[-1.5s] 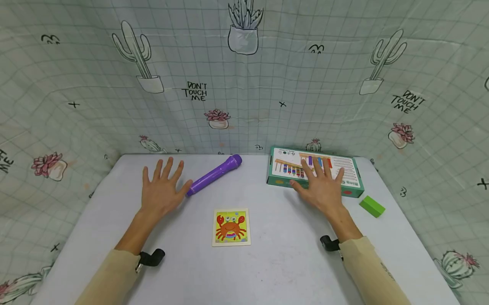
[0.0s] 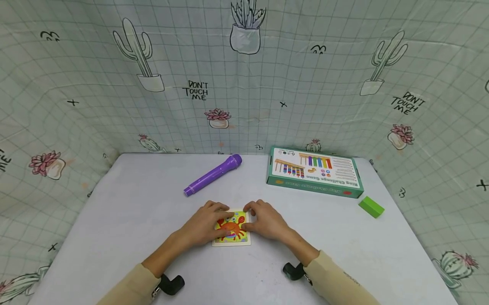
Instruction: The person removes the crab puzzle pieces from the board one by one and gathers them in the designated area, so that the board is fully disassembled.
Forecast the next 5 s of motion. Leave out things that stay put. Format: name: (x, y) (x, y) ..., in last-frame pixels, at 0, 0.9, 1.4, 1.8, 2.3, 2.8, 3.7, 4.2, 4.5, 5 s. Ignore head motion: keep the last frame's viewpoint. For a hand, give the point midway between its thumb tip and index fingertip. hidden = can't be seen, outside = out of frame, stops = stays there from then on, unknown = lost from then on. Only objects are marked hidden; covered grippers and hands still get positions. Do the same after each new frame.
yellow puzzle piece with red crab claw: (241, 219) (241, 219) (242, 218) (241, 218) (241, 218) (240, 218) (286, 208) (293, 210) stops
right hand: (245, 218) (246, 217) (246, 214) (246, 214) (247, 213) (247, 212) (290, 203) (297, 205) stops

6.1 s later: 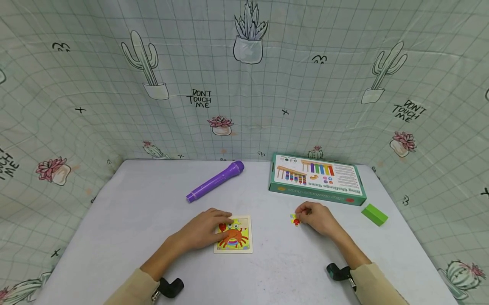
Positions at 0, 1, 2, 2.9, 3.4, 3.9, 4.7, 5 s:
right hand: (298, 213) (248, 221) (243, 224) stops

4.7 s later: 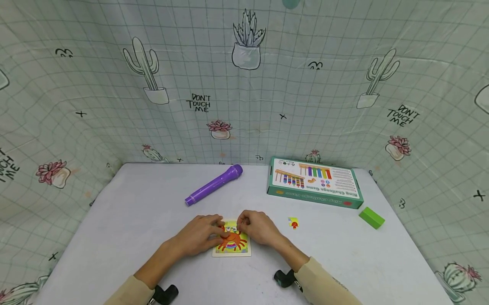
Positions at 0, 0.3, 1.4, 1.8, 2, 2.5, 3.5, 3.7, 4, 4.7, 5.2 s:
yellow puzzle piece with crab eyes: (231, 227) (231, 227) (233, 225) (249, 219) (262, 217) (279, 222) stops
right hand: (240, 225) (240, 226) (243, 224) (258, 220) (270, 218) (287, 222) stops

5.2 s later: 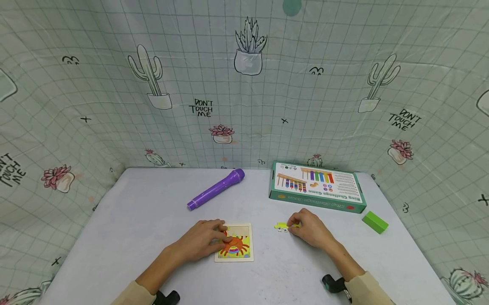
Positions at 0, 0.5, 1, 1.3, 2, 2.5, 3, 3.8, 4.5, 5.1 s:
left hand: (231, 241) (228, 238) (226, 238) (225, 238) (226, 238) (226, 234) (226, 232) stops
right hand: (291, 227) (288, 225) (262, 227) (246, 228) (237, 232) (235, 229) (230, 227) (232, 233) (230, 228) (231, 226)

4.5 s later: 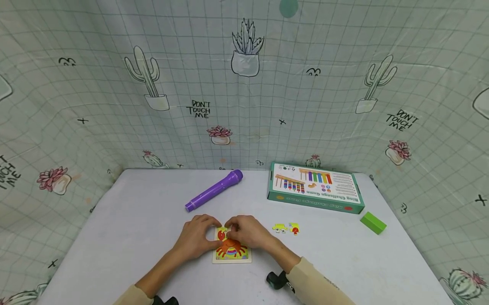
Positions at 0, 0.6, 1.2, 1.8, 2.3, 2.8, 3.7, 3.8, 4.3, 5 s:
yellow puzzle piece with red crab claw: (222, 234) (222, 233) (233, 231) (263, 226) (266, 228) (266, 229) (267, 228) (267, 228) hidden hidden
right hand: (228, 230) (229, 228) (239, 224) (268, 221) (270, 222) (270, 222) (270, 222) (269, 221) (258, 229) (247, 241)

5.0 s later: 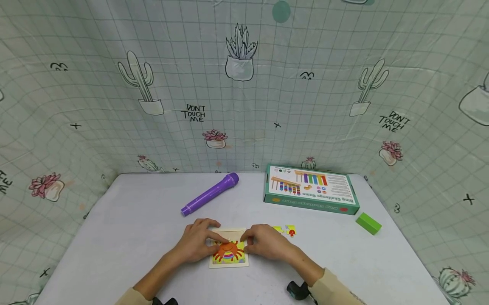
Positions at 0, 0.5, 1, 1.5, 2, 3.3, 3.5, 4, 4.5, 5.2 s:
yellow puzzle piece with orange crab shell and leg: (239, 247) (239, 247) (240, 246) (238, 247) (240, 243) (287, 244) (288, 244) (292, 244) stops
right hand: (244, 244) (243, 247) (243, 247) (243, 244) (246, 238) (291, 237) (292, 237) (296, 237) stops

